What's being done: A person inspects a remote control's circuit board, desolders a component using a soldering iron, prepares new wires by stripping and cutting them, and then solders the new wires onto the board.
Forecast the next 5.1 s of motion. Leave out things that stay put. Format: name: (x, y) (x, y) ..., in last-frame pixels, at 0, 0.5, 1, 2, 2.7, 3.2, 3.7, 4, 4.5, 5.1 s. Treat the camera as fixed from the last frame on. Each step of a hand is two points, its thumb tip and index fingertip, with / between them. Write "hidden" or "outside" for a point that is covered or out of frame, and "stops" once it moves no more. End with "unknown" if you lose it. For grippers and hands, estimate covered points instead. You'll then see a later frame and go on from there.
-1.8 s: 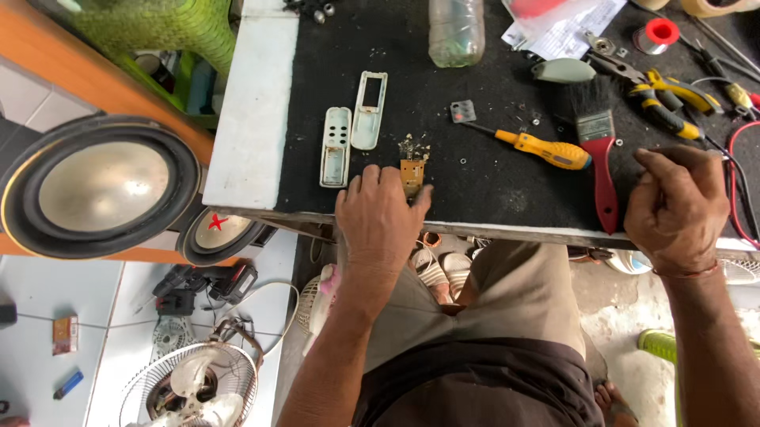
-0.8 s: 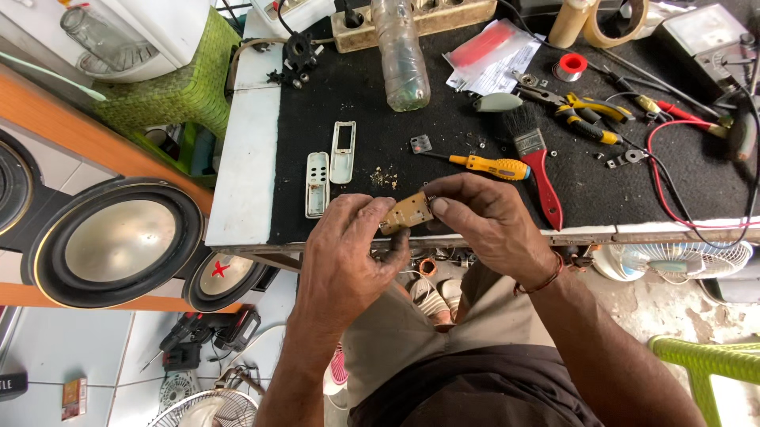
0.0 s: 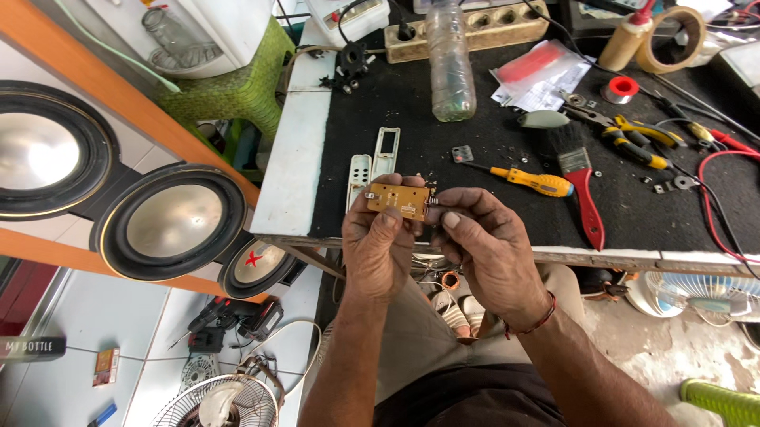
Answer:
small green and tan circuit board: (398, 200) (392, 200) (402, 210) (393, 209) (408, 212) (414, 212) (398, 200) (404, 205) (410, 208) (411, 214)
left hand: (393, 216)/(394, 180) (383, 207)/(390, 181) (391, 225)/(383, 186) (410, 224)/(388, 192) (425, 224)/(399, 197) (430, 223)/(408, 195) (397, 208)/(392, 185) (403, 203)/(405, 203) (399, 209)/(400, 205) (404, 202)/(412, 208)
right hand: (448, 215)/(442, 200) (428, 215)/(433, 198) (438, 217)/(440, 198) (430, 211)/(439, 194) (440, 207)/(461, 195) (447, 210)/(476, 201) (446, 211)/(446, 201) (437, 212)/(436, 198) (444, 212)/(432, 215) (443, 218)/(429, 224)

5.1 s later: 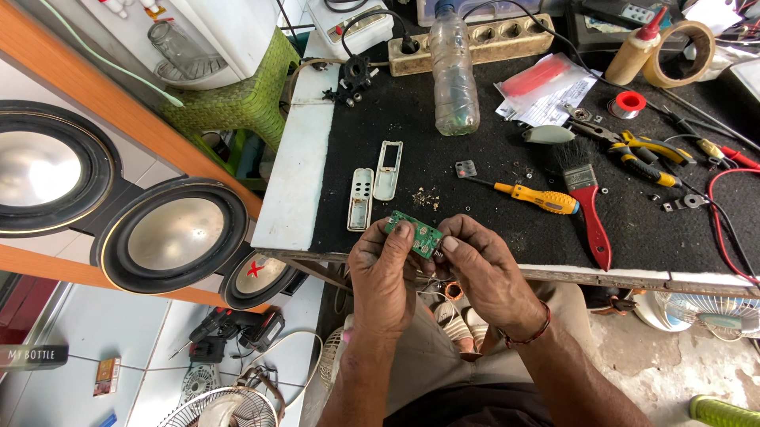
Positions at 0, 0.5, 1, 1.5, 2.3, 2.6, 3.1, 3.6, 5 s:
left hand: (406, 222)/(415, 228) (398, 220)/(410, 232) (400, 230)/(401, 229) (395, 227)/(409, 232) (411, 238)/(407, 228) (405, 236)/(403, 227) (407, 237)/(404, 226) (402, 229)/(410, 224) (418, 247)/(422, 232)
right hand: (446, 239)/(432, 244) (444, 246)/(441, 253) (455, 245)/(441, 245) (426, 261)/(426, 252) (436, 243)/(430, 234) (436, 242)/(430, 232) (430, 243)/(429, 237) (433, 237)/(428, 227) (439, 254)/(439, 260)

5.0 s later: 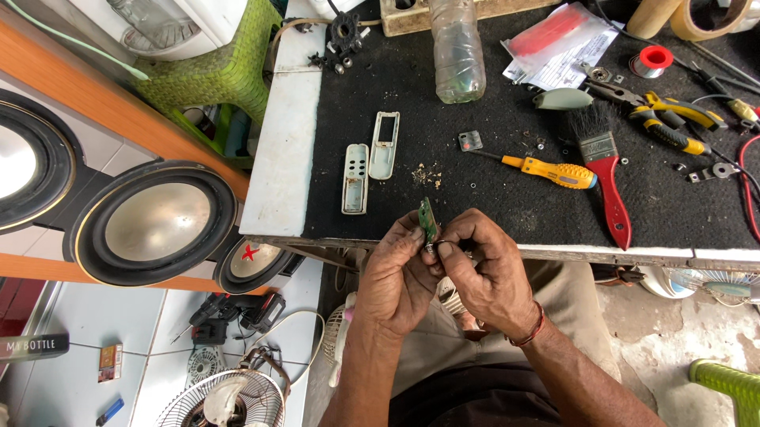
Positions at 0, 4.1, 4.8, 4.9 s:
small green and tan circuit board: (427, 222) (431, 193) (422, 195) (422, 196)
left hand: (421, 233)/(423, 215) (416, 211)/(411, 209) (409, 215)/(401, 207) (409, 213)/(403, 206)

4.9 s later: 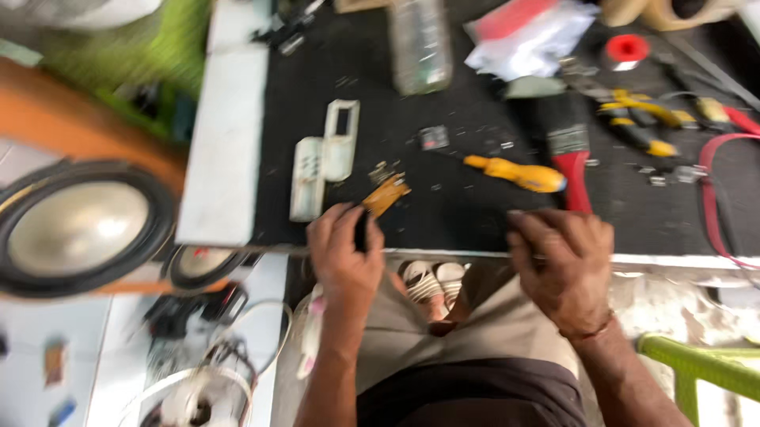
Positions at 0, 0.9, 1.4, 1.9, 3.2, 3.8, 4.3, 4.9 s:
small green and tan circuit board: (385, 196) (381, 192) (389, 200) (422, 220) (449, 217) (426, 226) (424, 232) (438, 234)
left hand: (371, 214)/(364, 207) (370, 210)/(367, 202) (360, 226)/(366, 220) (387, 243)/(394, 241) (381, 215)/(379, 211) (415, 229)/(410, 222) (418, 231)/(416, 219) (431, 224)/(431, 218)
right hand: (514, 232)/(512, 212) (397, 199)/(393, 186) (394, 211)/(389, 180) (431, 228)/(434, 209) (464, 222)/(462, 185) (447, 228)/(429, 234) (435, 238)/(426, 254) (429, 259)/(426, 262)

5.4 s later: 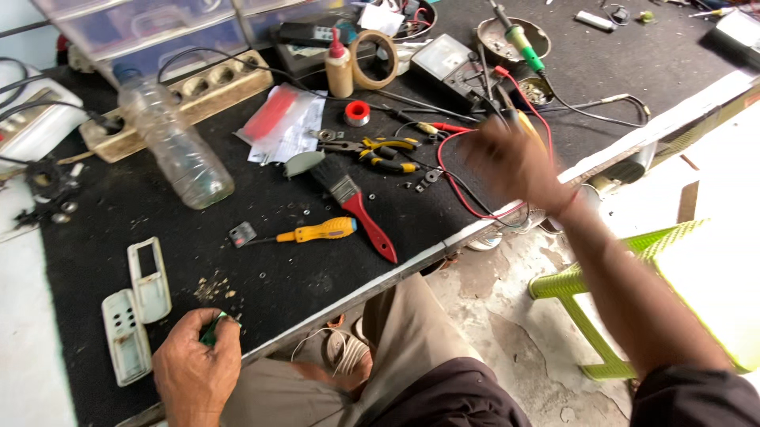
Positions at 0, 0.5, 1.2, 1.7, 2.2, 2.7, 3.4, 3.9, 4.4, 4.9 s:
small green and tan circuit board: (214, 331) (215, 331) (210, 332) (211, 323) (221, 327) (210, 339) (217, 345) stops
green-handled soldering iron: (518, 38) (518, 30) (522, 35) (508, 122) (486, 263) (333, 332) (344, 329) (351, 320) stops
left hand: (223, 323)/(224, 318) (232, 324)/(210, 308) (224, 335)/(200, 320) (227, 332)/(197, 316) (231, 339)/(198, 315) (219, 353)/(186, 321) (226, 354)/(198, 313) (229, 356)/(203, 313) (226, 357)/(209, 314) (226, 356)/(210, 315)
right hand: (469, 144)/(466, 146) (550, 61)/(547, 61) (521, 49)/(533, 40) unknown

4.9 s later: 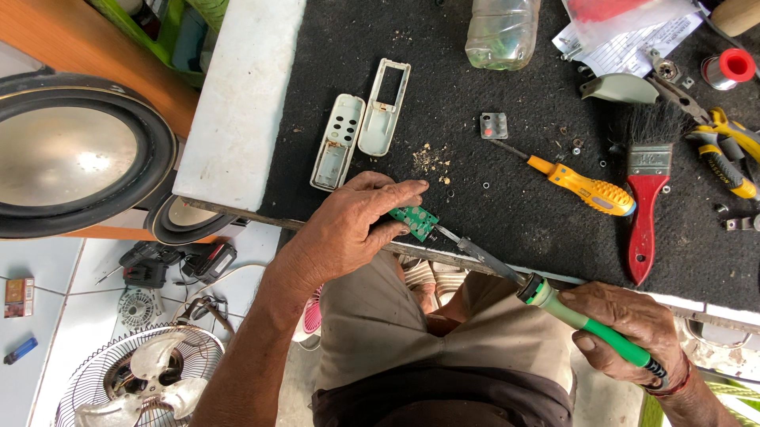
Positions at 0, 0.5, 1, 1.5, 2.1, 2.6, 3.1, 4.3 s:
right hand: (580, 335)/(571, 302) (579, 335)/(567, 300) (578, 336)/(564, 299) (579, 332)/(563, 296) (584, 333)/(568, 298) (584, 333)/(570, 298) (584, 332)/(571, 298) (595, 350)/(583, 308)

